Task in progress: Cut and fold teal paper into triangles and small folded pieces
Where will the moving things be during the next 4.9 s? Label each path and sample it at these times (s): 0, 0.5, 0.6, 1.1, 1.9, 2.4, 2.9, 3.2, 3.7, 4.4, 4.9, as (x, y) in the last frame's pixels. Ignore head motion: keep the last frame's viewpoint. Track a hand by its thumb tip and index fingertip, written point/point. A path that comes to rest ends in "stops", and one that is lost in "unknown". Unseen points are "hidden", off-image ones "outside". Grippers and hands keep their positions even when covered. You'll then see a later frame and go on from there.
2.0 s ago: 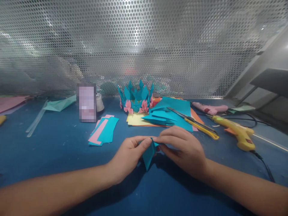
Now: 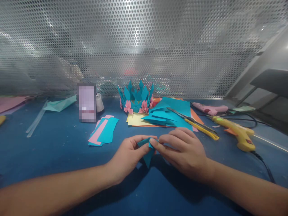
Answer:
small folded teal paper: (148, 152) (146, 149) (146, 149) (147, 148) (149, 148) (151, 150) (153, 152) (153, 153) (156, 161) (152, 143) (148, 137)
left hand: (156, 142)/(158, 139) (157, 147)/(157, 138) (157, 147)/(157, 138) (153, 140)/(155, 135) (154, 142)/(150, 139) (154, 142)/(150, 139) (156, 144)/(150, 141) (157, 145)/(151, 143) (158, 144)/(151, 150) (148, 132)/(142, 136) (145, 132)/(143, 128)
right hand: (159, 147)/(151, 144) (160, 148)/(149, 143) (160, 148)/(149, 142) (159, 140)/(157, 135) (155, 149)/(155, 145) (156, 146)/(157, 147) (156, 145)/(159, 147) (158, 145)/(160, 147) (159, 141)/(163, 150) (161, 144)/(160, 141) (157, 141)/(157, 136)

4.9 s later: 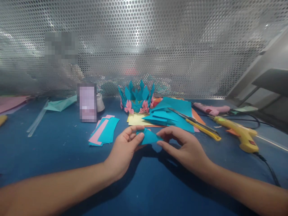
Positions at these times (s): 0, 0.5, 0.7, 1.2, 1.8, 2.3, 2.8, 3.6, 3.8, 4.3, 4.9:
left hand: (146, 132)/(144, 129) (146, 132)/(145, 128) (145, 131)/(143, 127) (144, 132)/(142, 127) (145, 132)/(143, 124) (143, 129)/(147, 130) (142, 128)/(146, 128) (153, 142)/(154, 135) (152, 144)/(153, 136) (156, 149)/(157, 137) (155, 148)/(154, 134)
right hand: (158, 142)/(158, 137) (159, 141)/(158, 137) (158, 142)/(154, 132) (161, 143)/(152, 137) (163, 137)/(155, 133) (161, 138)/(153, 137) (157, 149)/(151, 138) (158, 147)/(156, 148) (158, 148)/(156, 148) (157, 146)/(156, 149) (156, 146)/(159, 149)

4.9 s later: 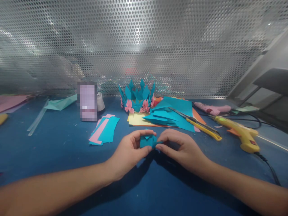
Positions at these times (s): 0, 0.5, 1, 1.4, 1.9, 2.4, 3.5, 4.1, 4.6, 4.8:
small folded teal paper: (148, 142) (150, 144) (149, 145) (149, 147) (151, 147) (153, 148) (154, 143) stops
left hand: (156, 147)/(155, 134) (154, 144)/(156, 138) (154, 145)/(154, 142) (153, 144)/(154, 141) (155, 143)/(156, 139) (156, 143)/(158, 140) (155, 140)/(155, 134) (155, 141)/(155, 133) (156, 142)/(157, 134) (158, 145)/(159, 137)
right hand: (157, 145)/(160, 149) (156, 148)/(158, 151) (155, 152)/(156, 153) (155, 152)/(156, 153) (155, 148)/(159, 153) (155, 148)/(164, 151) (153, 149)/(163, 157) (154, 154)/(160, 157) (155, 152)/(160, 158) (156, 150)/(164, 161)

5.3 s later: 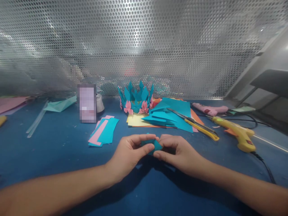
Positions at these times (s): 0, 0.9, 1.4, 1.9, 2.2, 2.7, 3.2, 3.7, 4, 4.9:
small folded teal paper: (153, 145) (152, 144) (149, 143) (149, 140) (149, 140) (149, 141) (150, 142) (151, 144) (151, 145) (152, 147)
left hand: (156, 145)/(156, 137) (156, 145)/(157, 133) (154, 140)/(145, 136) (156, 144)/(151, 137) (154, 141)/(152, 139) (153, 139)/(150, 142) (154, 141)/(150, 142) (156, 142)/(151, 143) (157, 143)/(151, 144) (157, 143)/(151, 147)
right hand: (153, 153)/(162, 161) (155, 148)/(161, 163) (159, 144)/(158, 134) (159, 144)/(156, 138) (159, 145)/(155, 139) (158, 145)/(155, 141) (158, 140)/(156, 141) (159, 140)/(159, 143) (160, 140)/(161, 145) (160, 141)/(164, 146)

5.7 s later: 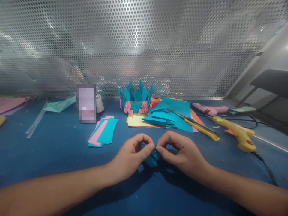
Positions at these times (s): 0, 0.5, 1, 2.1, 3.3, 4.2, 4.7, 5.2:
small folded teal paper: (151, 155) (152, 155) (151, 154) (153, 146) (153, 143) (154, 147) (155, 149) (157, 152)
left hand: (156, 144)/(152, 148) (159, 150)/(151, 149) (156, 146)/(149, 148) (155, 140)/(152, 138) (153, 142)/(152, 137) (156, 144)/(155, 135) (158, 145)/(158, 139) (160, 150)/(159, 141)
right hand: (158, 147)/(161, 151) (159, 145)/(159, 146) (157, 143)/(159, 152) (160, 138)/(163, 146) (160, 145)/(153, 147) (156, 145)/(156, 149) (157, 145)/(160, 150) (157, 145)/(164, 151)

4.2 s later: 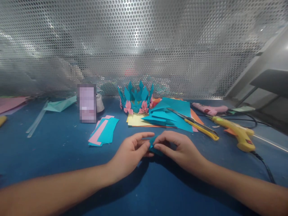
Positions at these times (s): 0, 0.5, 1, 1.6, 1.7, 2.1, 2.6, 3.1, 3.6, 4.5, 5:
small folded teal paper: (154, 146) (154, 148) (157, 151) (159, 148) (159, 147) (159, 147) (157, 140) (152, 138) (150, 138) stops
left hand: (156, 143)/(155, 134) (157, 144)/(158, 138) (159, 149)/(159, 140) (155, 146)/(154, 142) (155, 146)/(153, 140) (160, 149)/(153, 147) (157, 143)/(149, 141) (156, 138)/(150, 140) (156, 138)/(156, 141) (156, 143)/(154, 141) (154, 138)/(151, 146)
right hand: (155, 144)/(156, 148) (157, 144)/(160, 149) (156, 144)/(163, 150) (157, 143)/(158, 137) (156, 142)/(157, 138) (156, 144)/(160, 145) (158, 141)/(158, 143) (158, 141)/(159, 134) (159, 141)/(154, 141) (157, 143)/(153, 143) (155, 146)/(152, 145)

